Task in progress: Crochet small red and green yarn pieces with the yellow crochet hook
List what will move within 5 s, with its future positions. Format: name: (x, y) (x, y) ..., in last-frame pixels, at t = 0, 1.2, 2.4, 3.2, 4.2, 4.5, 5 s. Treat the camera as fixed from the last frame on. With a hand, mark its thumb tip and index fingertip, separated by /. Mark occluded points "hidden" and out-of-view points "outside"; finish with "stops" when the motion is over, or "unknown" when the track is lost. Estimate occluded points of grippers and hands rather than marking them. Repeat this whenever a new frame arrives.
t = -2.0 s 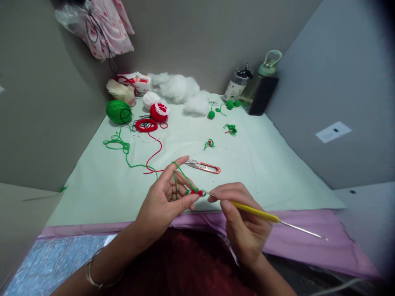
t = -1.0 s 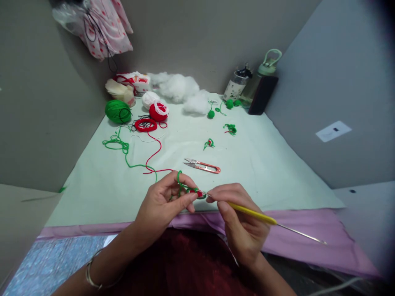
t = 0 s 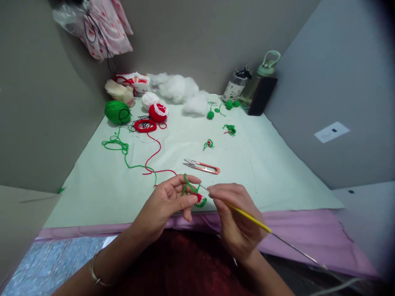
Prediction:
yellow crochet hook: (253, 220) (255, 211) (246, 211) (248, 207) (248, 204) (250, 206) (256, 209)
red, white and green crochet piece: (199, 200) (197, 197) (201, 204) (194, 192) (194, 197) (195, 199) (195, 200)
left hand: (203, 197)/(200, 184) (198, 191)/(198, 186) (206, 206)/(199, 170) (200, 193)/(198, 178) (196, 188)/(194, 172) stops

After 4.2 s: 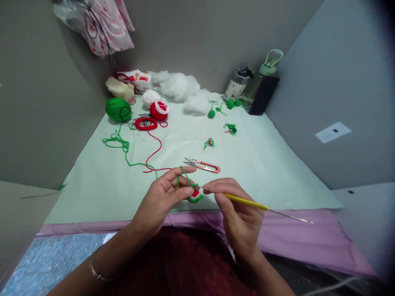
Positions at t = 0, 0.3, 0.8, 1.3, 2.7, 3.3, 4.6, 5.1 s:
yellow crochet hook: (249, 202) (252, 205) (257, 207) (261, 213) (236, 184) (232, 184) (232, 179) (224, 172)
red, white and green crochet piece: (195, 195) (196, 197) (196, 198) (196, 199) (196, 206) (202, 200) (213, 188) (212, 169)
green yarn strand: (184, 173) (185, 173) (186, 174) (186, 174) (186, 175) (182, 170) (155, 172) (151, 148)
left hand: (197, 186)/(195, 170) (197, 187)/(197, 168) (197, 188)/(197, 170) (198, 188)/(197, 171) (200, 196)/(196, 168) (206, 199)/(191, 157) (143, 132)/(141, 149) (94, 106)/(146, 128)
right hand: (216, 193)/(209, 193) (217, 195)/(209, 195) (221, 199)/(213, 199) (224, 199)/(214, 199) (213, 189)/(208, 195) (215, 185)/(211, 188) (217, 181)/(216, 182) (215, 163)/(214, 162)

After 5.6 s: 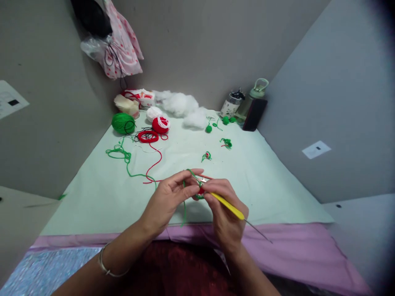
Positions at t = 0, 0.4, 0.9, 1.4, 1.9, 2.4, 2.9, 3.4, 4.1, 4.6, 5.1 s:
yellow crochet hook: (230, 206) (229, 233) (232, 259) (233, 255) (235, 251) (215, 238) (220, 245) (212, 246) (236, 243) (238, 236) (246, 227)
red, white and green crochet piece: (200, 192) (201, 197) (199, 189) (199, 188) (198, 184) (194, 179) (194, 181) (196, 185) (192, 193) stops
green yarn strand: (191, 173) (191, 174) (183, 175) (179, 180) (180, 187) (179, 180) (177, 173) (182, 173) (186, 176) (187, 178) (185, 180)
left hand: (201, 185)/(203, 172) (208, 198)/(204, 167) (198, 191)/(193, 164) (191, 191)/(193, 166) (189, 188)/(200, 171) (187, 184)/(197, 174) (192, 183)/(187, 165) (196, 189)/(193, 165) (196, 198)/(198, 170) (186, 193)/(195, 171) (194, 198)/(195, 174)
right hand: (204, 192)/(202, 187) (206, 203)/(201, 196) (208, 217)/(200, 212) unknown

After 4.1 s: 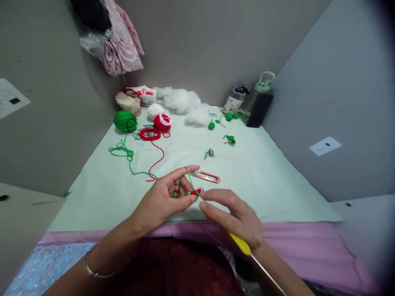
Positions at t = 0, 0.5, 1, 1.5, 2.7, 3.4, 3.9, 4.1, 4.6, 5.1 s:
yellow crochet hook: (241, 243) (243, 236) (251, 226) (252, 233) (232, 190) (254, 214) (264, 230) (266, 235) (261, 236) (258, 238)
red, white and green crochet piece: (195, 192) (192, 192) (195, 192) (197, 191) (206, 207) (203, 201) (199, 197) stops
green yarn strand: (188, 174) (189, 176) (187, 178) (188, 178) (194, 187) (191, 185) (187, 182) (187, 183) stops
left hand: (199, 196)/(201, 168) (189, 192)/(198, 169) (197, 196)/(198, 172) (200, 194)/(199, 170) (203, 203)/(208, 184) (203, 199)/(204, 182) (200, 196)/(198, 177) (200, 196)/(199, 177) (198, 198)/(199, 180) (196, 197)/(199, 183)
right hand: (210, 212)/(196, 207) (213, 212)/(200, 206) (217, 208)/(207, 205) (217, 212)/(207, 207) (224, 187)/(217, 195) (226, 206)/(217, 202) (231, 210)/(221, 204) (229, 213)/(221, 207) (222, 214)/(213, 206) (221, 215)/(211, 209)

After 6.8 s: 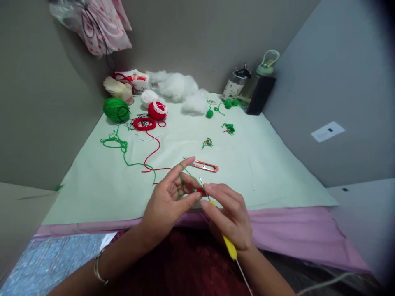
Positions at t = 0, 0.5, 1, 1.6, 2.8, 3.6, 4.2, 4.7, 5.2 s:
yellow crochet hook: (227, 242) (232, 255) (234, 252) (220, 245) (234, 250) (249, 201) (248, 188) (240, 191) (243, 183)
red, white and green crochet piece: (200, 191) (197, 184) (195, 182) (201, 188) (195, 184) (192, 184) (200, 188) stops
green yarn strand: (185, 169) (176, 175) (176, 180) (184, 171) (181, 166) (183, 172) (189, 175) (187, 171) (187, 170)
left hand: (203, 192)/(194, 158) (190, 189)/(189, 160) (187, 188)/(189, 162) (201, 191)/(196, 162) (199, 187)/(193, 157) (189, 186)/(200, 166) (198, 190)/(203, 174) (202, 185)/(199, 166) (199, 184)/(199, 165)
right hand: (208, 205)/(197, 203) (207, 215)/(198, 212) (205, 210)/(200, 201) (202, 207)/(193, 214) (208, 218)/(193, 209) (217, 194)/(209, 191) (221, 186)/(214, 187) (211, 186)/(203, 183) (220, 182)/(213, 182)

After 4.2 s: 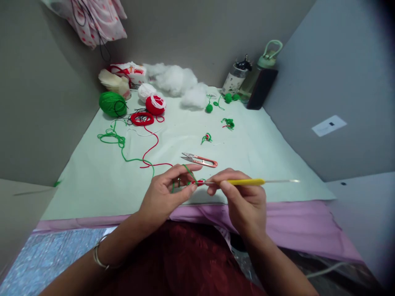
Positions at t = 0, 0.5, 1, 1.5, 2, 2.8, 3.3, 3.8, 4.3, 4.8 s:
yellow crochet hook: (247, 183) (239, 185) (241, 177) (224, 212) (215, 215) (234, 190) (239, 180) (240, 176) (236, 183) (239, 174)
red, white and green crochet piece: (199, 183) (198, 182) (196, 182) (194, 186) (191, 183) (195, 186) (194, 186) (193, 187) (197, 188) (191, 189)
left hand: (197, 185)/(202, 169) (200, 180)/(198, 160) (197, 179)/(197, 160) (198, 174)/(200, 161) (201, 174)/(202, 160) (203, 176)/(201, 159) (198, 175)/(196, 156) (197, 175)/(198, 160) (202, 178)/(199, 159) (199, 179)/(201, 160)
right hand: (220, 180)/(212, 181) (210, 181)/(201, 177) (218, 176)/(212, 176) (204, 186)/(196, 180) (198, 184)/(192, 178) (203, 181)/(196, 176) (214, 177)/(206, 176) (220, 175)/(214, 175) (210, 176)/(203, 175) (223, 173)/(217, 175)

